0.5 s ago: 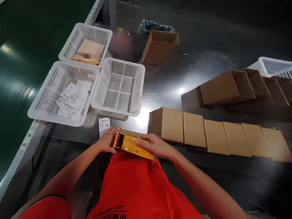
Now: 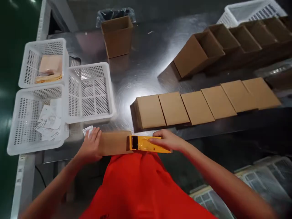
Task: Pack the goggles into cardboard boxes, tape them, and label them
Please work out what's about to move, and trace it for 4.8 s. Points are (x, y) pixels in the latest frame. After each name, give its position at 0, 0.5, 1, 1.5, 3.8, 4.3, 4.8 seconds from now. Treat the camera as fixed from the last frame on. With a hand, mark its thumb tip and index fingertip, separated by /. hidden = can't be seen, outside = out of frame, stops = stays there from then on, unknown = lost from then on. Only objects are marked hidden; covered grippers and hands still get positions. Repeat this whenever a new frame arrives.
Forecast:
yellow tape dispenser: (147, 144) (161, 146) (143, 143) (198, 161) (201, 130) (185, 142) (182, 108)
small cardboard box: (114, 143) (115, 142) (113, 141) (126, 131) (128, 107) stops
small cardboard box: (117, 37) (117, 37) (117, 37) (117, 37) hidden (112, 143) (116, 145)
packaged goggles: hidden hidden hidden hidden hidden (119, 145) (126, 146)
left hand: (104, 153)/(104, 132) (127, 151)/(127, 132) (128, 152)/(133, 134) (111, 159)/(121, 159) unknown
right hand: (148, 140)/(159, 144) (161, 142)/(170, 146) (145, 137)/(150, 140) (202, 156)/(207, 170) (194, 137)/(196, 133) (174, 150)/(181, 149) (162, 131)/(161, 125)

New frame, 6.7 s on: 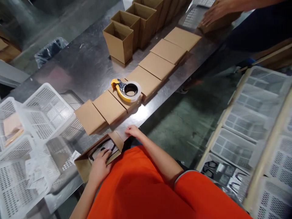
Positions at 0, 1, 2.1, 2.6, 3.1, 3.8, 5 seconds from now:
yellow tape dispenser: (127, 91) (127, 91) (127, 91) (127, 91) (127, 91) (119, 120) (101, 152)
small cardboard box: (98, 156) (98, 155) (103, 154) (100, 151) (103, 148) (104, 148) (86, 158)
left hand: (109, 160)/(112, 151) (109, 161)/(111, 148) (93, 162)/(86, 153) (98, 167)/(93, 158) (106, 164)/(99, 147) (106, 164)/(101, 148) unknown
right hand: (125, 132)/(127, 133) (117, 134)/(116, 135) (111, 144)/(105, 130) (108, 138)/(111, 138) (107, 141)/(107, 131) (117, 121)/(121, 123) (88, 150)/(104, 147)

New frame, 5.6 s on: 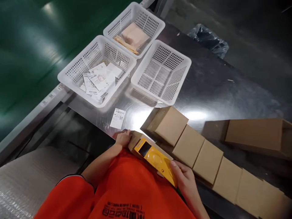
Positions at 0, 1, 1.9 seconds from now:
yellow tape dispenser: (155, 159) (187, 186) (168, 169)
small cardboard box: (141, 145) (162, 160) (209, 191)
left hand: (130, 135)/(129, 134) (133, 154)/(144, 135) (153, 168)/(168, 153)
right hand: (169, 161)/(172, 174) (197, 189)/(203, 200) (176, 174)/(174, 174)

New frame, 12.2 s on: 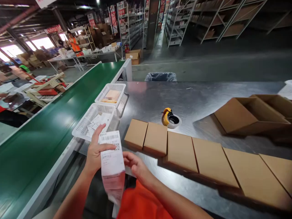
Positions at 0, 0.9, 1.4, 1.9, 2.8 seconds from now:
strip of shipping labels: (112, 159) (130, 154) (127, 162) (126, 160) (128, 152)
left hand: (115, 150)/(116, 149) (131, 164)/(136, 167) (120, 168)/(119, 172) (125, 156)/(126, 157) (128, 146)/(131, 147)
right hand: (130, 166)/(117, 159) (129, 169)/(124, 157) (140, 140)/(139, 150) (132, 138)/(130, 135) (140, 141)/(136, 137)

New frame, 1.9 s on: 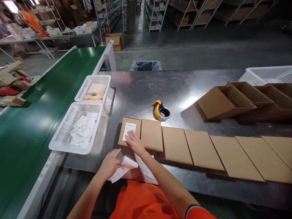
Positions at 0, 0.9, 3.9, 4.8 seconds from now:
strip of shipping labels: (123, 169) (125, 162) (80, 202) (174, 198)
left hand: (121, 165)/(123, 166) (125, 155)/(127, 154) (61, 196)/(71, 203) (185, 200)/(180, 194)
right hand: (126, 140)/(124, 137) (137, 147)/(132, 141) (73, 164)/(78, 166) (174, 186)/(163, 179)

